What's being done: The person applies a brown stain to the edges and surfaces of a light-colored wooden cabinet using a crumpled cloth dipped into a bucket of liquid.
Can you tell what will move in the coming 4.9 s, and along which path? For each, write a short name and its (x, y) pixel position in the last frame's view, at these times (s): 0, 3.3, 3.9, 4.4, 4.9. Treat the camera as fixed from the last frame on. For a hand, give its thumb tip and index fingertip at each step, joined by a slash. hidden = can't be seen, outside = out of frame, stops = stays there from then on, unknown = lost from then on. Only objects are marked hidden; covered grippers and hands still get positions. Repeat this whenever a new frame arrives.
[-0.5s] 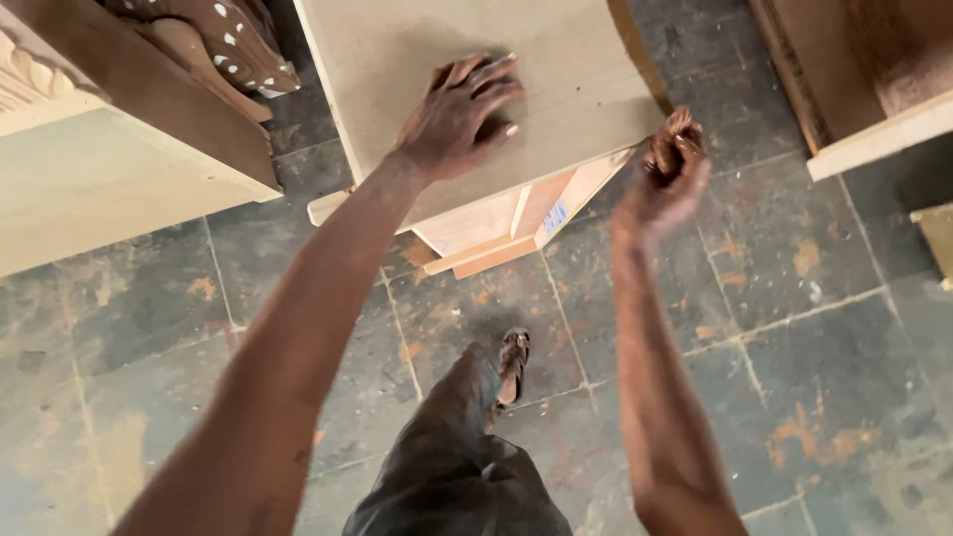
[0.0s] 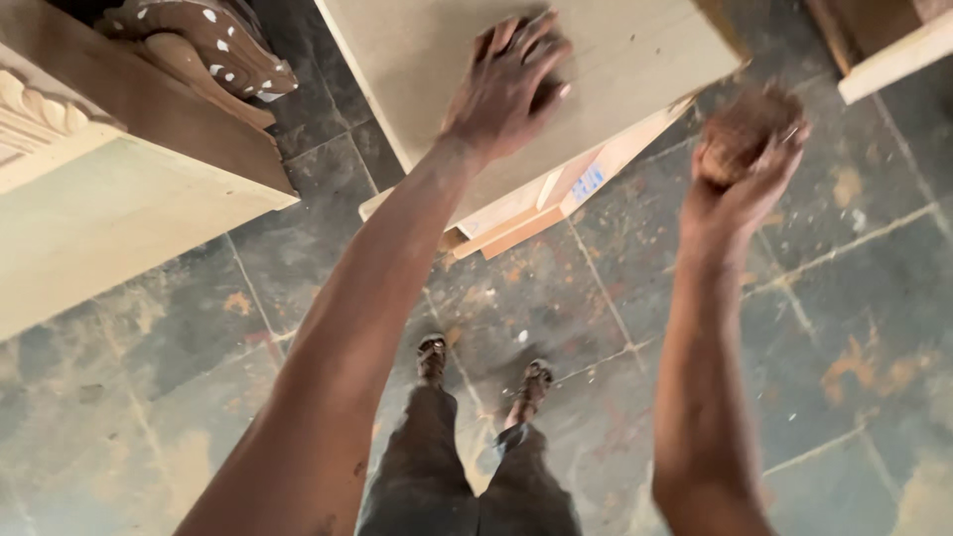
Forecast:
crumpled brown striped cloth: (744, 131) outside outside outside outside
left hand: (561, 93)/(563, 50) outside outside outside outside
right hand: (807, 144)/(788, 124) (809, 7)/outside outside outside outside

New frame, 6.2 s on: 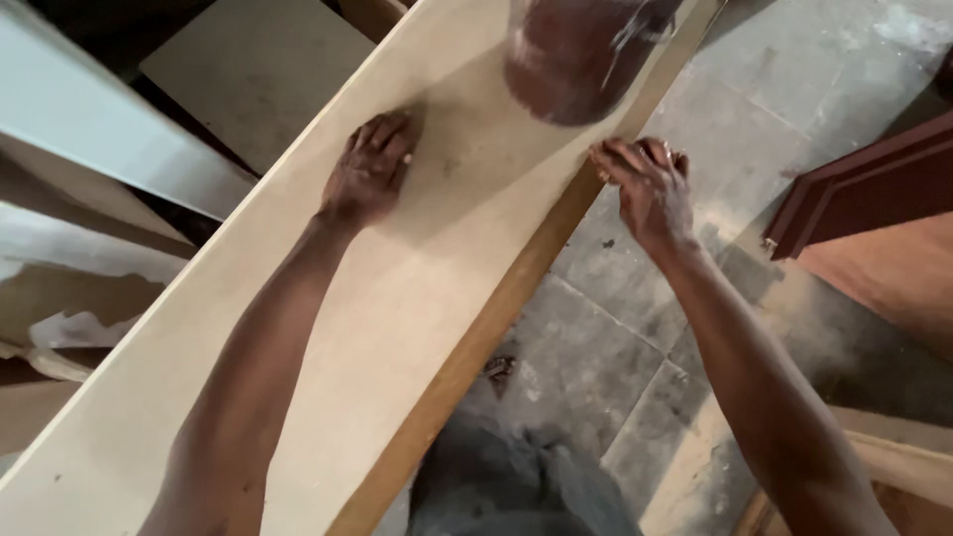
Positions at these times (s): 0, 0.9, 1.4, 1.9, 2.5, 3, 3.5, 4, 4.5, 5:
crumpled brown striped cloth: (633, 159) outside outside outside outside outside (278, 57) (162, 119) (182, 124) (172, 121)
dark maroon metal paint can: (581, 42) (517, 14) outside outside outside (436, 27) (294, 100) (201, 168) stops
left hand: (404, 160)/(408, 134) (506, 108)/(504, 114) (554, 52)/(539, 53) (573, 19)/(578, 30) (444, 61)/(432, 50) (368, 79)/(371, 76) (216, 162)/(231, 154) (189, 235)/(173, 233) (171, 238)/(152, 232) (168, 245)/(139, 229)
right hand: (630, 181)/(597, 151) outside outside outside outside outside (258, 7)/(230, 30) (108, 99)/(132, 90) (194, 145)/(170, 128) (161, 129)/(162, 130)

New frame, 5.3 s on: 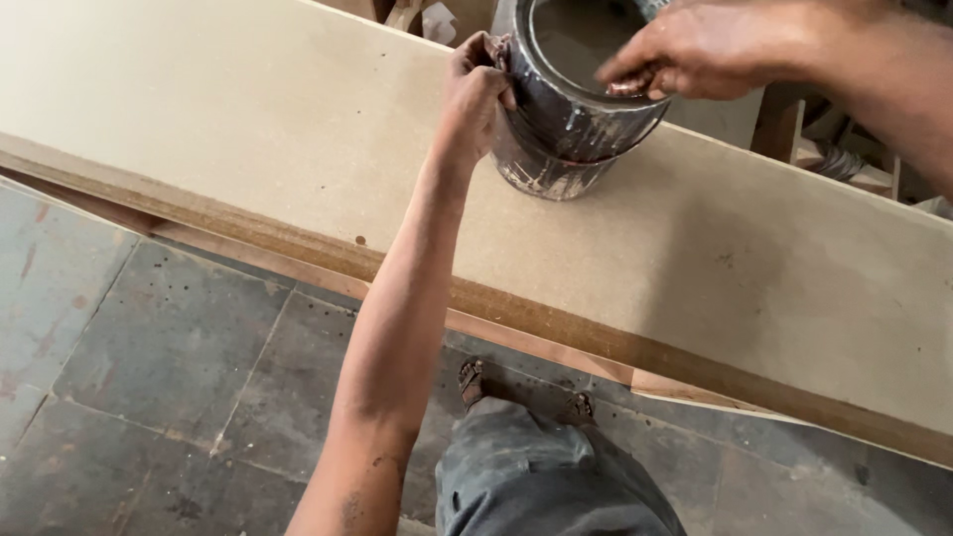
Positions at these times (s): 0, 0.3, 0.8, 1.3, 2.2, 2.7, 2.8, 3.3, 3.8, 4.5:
crumpled brown striped cloth: (631, 80) (644, 86) (716, 131) (824, 329) outside outside (952, 359) (943, 489) outside outside
dark maroon metal paint can: (575, 86) (581, 84) (681, 243) stops
left hand: (504, 83)/(508, 60) (502, 78)/(499, 65) (517, 139)/(490, 119) (689, 316)/(692, 278) (841, 330)/(835, 293) (836, 331)/(841, 304) (837, 330)/(841, 305) (850, 330)/(854, 301) (850, 337)/(852, 312) (851, 339)/(858, 313)
right hand: (667, 86)/(620, 63) (695, 81)/(629, 76) (755, 141)/(675, 114) (886, 382)/(826, 328) outside outside/(927, 441) outside/(918, 354) outside/(917, 489) outside/(938, 286) outside/(930, 457)

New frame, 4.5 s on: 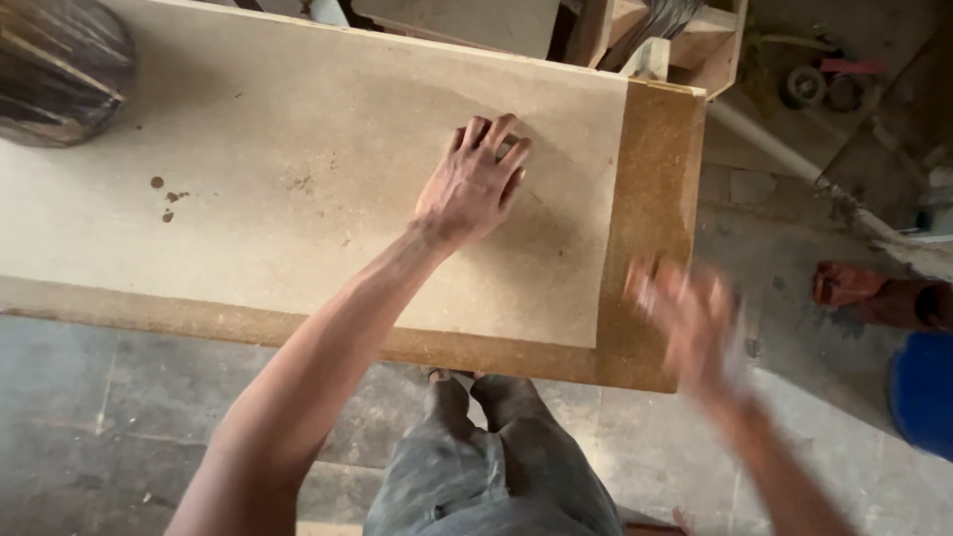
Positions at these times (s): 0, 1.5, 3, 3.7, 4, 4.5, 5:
crumpled brown striped cloth: (663, 286) (675, 323) (692, 121) (701, 82) (663, 69) (644, 355) (656, 106)
left hand: (519, 172)/(524, 141) (514, 169)/(517, 143) (515, 168)/(520, 138) (515, 166)/(521, 136) (513, 166)/(518, 137) (507, 165)/(511, 136) (504, 162)/(506, 135)
right hand: (679, 311)/(637, 280) (683, 364)/(643, 327) (696, 152)/(678, 108) (680, 114)/(671, 78) (683, 98)/(671, 37) (679, 399)/(611, 372) (682, 128)/(635, 110)

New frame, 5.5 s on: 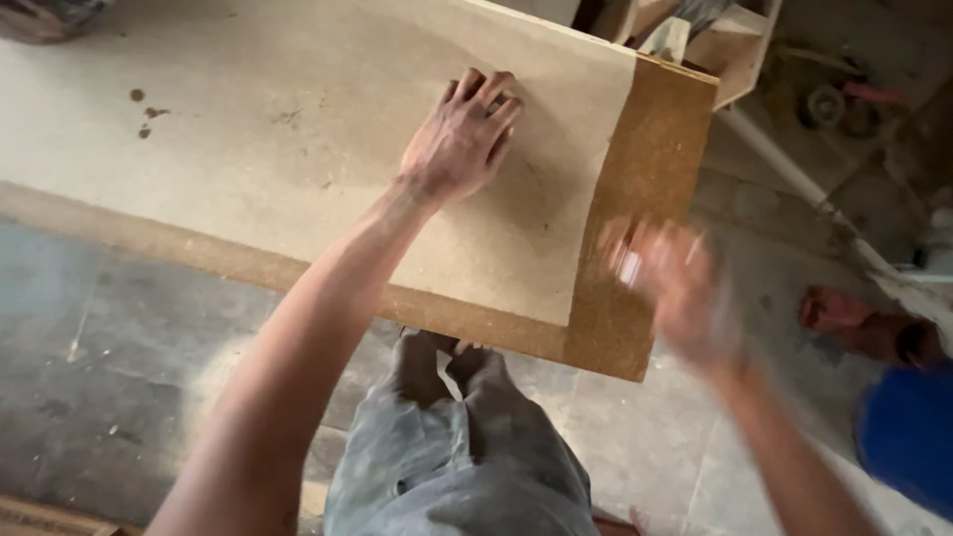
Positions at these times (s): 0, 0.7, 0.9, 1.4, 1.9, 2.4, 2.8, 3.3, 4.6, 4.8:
crumpled brown striped cloth: (640, 249) (657, 313) (639, 331) (240, 203) (41, 80) outside (60, 9) (45, 19) (53, 25) (82, 17)
left hand: (508, 131)/(516, 102) (530, 125)/(546, 95) (533, 161)/(551, 122) (113, 165)/(80, 122) outside outside outside outside outside outside
right hand: (663, 272)/(621, 248) (672, 338)/(643, 307) (648, 358)/(622, 322) (261, 238)/(221, 207) (68, 109)/(20, 96) outside (84, 42)/outside (63, 59)/(36, 16) (55, 46)/(49, 25) (80, 38)/(73, 14)

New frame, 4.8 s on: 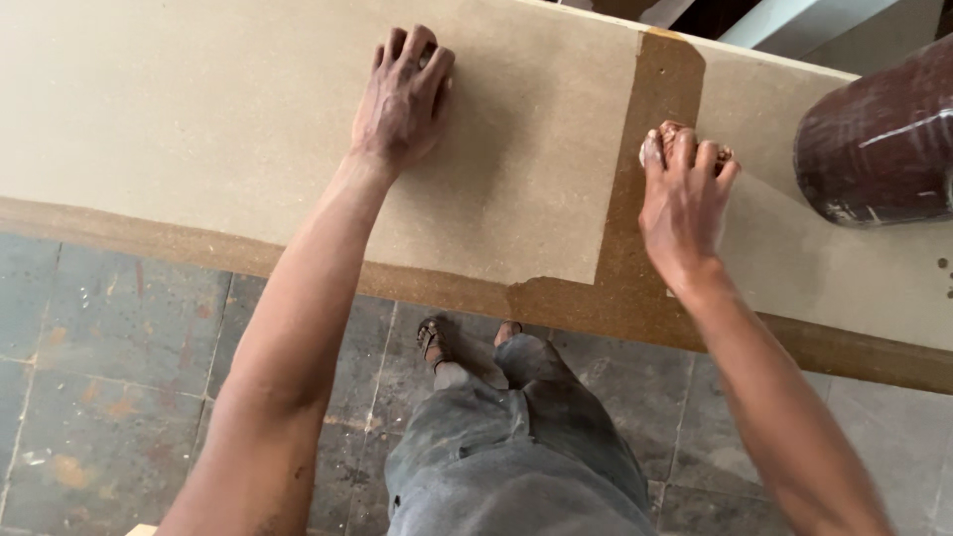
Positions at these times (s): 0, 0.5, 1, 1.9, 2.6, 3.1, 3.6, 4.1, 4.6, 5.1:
crumpled brown striped cloth: (682, 149) (699, 72) (692, 62) (663, 117) (668, 302) (432, 252) (242, 253) (246, 270) (242, 53) (221, 286)
left hand: (446, 83)/(445, 69) (442, 84)/(443, 69) (439, 86)/(440, 69) (434, 85)/(432, 71) (460, 104)/(470, 76) (210, 194)/(198, 171) unknown
right hand: (666, 167)/(658, 145) (700, 85)/(680, 56) (694, 89)/(685, 69) (687, 139)/(639, 113) (674, 342)/(645, 299) (425, 282)/(403, 254) (264, 298)/(218, 267) (263, 295)/(228, 275) (266, 78)/(219, 48) (253, 308)/(200, 283)

